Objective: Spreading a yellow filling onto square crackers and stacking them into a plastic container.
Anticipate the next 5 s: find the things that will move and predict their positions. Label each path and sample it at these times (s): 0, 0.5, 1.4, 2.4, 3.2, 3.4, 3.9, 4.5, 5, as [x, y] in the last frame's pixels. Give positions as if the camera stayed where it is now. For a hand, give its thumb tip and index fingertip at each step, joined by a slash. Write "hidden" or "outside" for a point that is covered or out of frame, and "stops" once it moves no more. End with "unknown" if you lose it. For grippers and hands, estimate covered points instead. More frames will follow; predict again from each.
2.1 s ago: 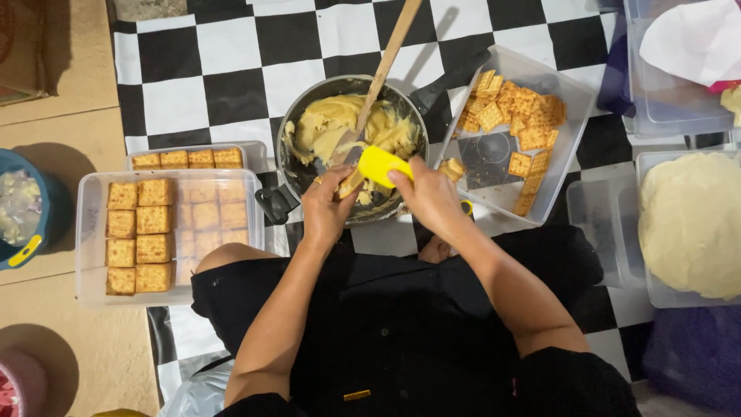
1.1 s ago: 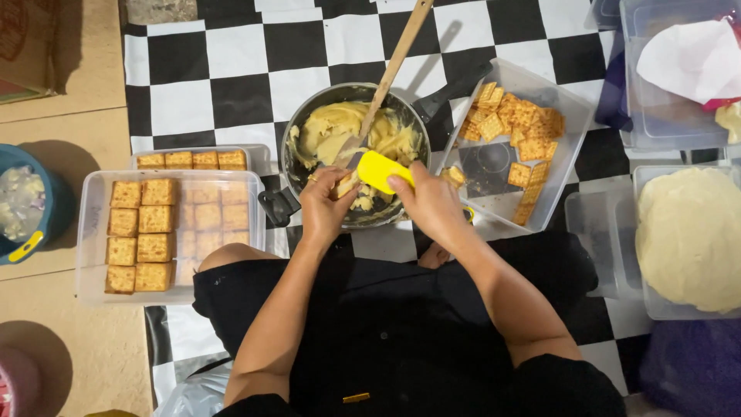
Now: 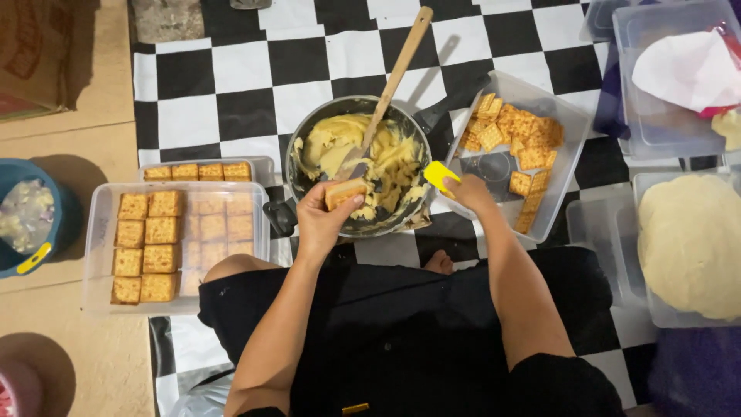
yellow plastic spatula: [443, 178] [384, 192] [438, 177] [404, 180] [461, 176] [426, 165] [397, 163] [396, 166] [390, 176]
filled square cracker sandwich: [345, 193] [345, 199] [346, 194] [361, 191] [320, 181] [319, 181] [312, 193] [313, 189] [334, 195]
left hand: [365, 197]/[347, 181] [363, 197]/[352, 184] [359, 196]/[338, 185] [368, 199]/[357, 182] [306, 172]/[322, 175] [310, 171]/[324, 175] [344, 189]/[324, 180] [336, 184]/[316, 181] [352, 199]/[335, 184]
right hand: [449, 178]/[462, 187] [386, 197]/[410, 196] [441, 177]/[456, 185] [408, 183]/[425, 189] [465, 176]/[480, 185] [426, 170]/[440, 181] [396, 172]/[415, 180] [395, 175]/[418, 178] [390, 181]/[409, 184]

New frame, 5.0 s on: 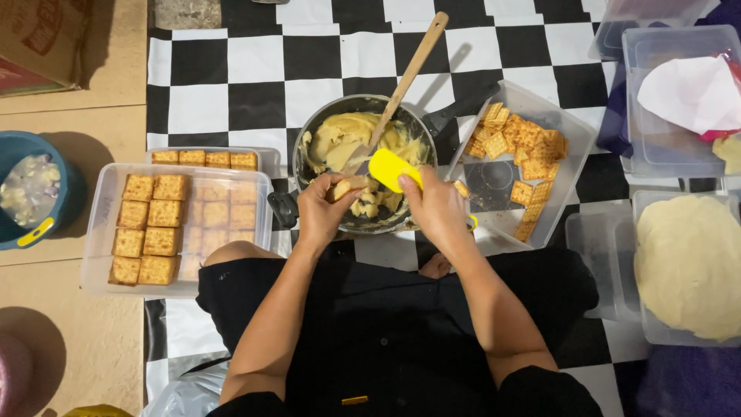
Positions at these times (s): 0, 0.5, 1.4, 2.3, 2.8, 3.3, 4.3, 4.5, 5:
yellow plastic spatula: [399, 174] [379, 187] [429, 165] [443, 161] [453, 167] [422, 168] outside outside [463, 123]
filled square cracker sandwich: [348, 186] [346, 191] [244, 177] [165, 187] [222, 174] stops
left hand: [361, 195]/[344, 179] [359, 193]/[351, 178] [263, 165]/[261, 164] [201, 193]/[201, 196] [210, 190]/[214, 202] [327, 155]/[306, 125] outside outside [338, 141]/[308, 112]
right hand: [400, 179]/[418, 184] [381, 192]/[400, 197] [437, 171]/[452, 178] [450, 170]/[465, 175] [461, 178]/[472, 175] [436, 186]/[436, 171] outside outside [460, 143]/[463, 130]

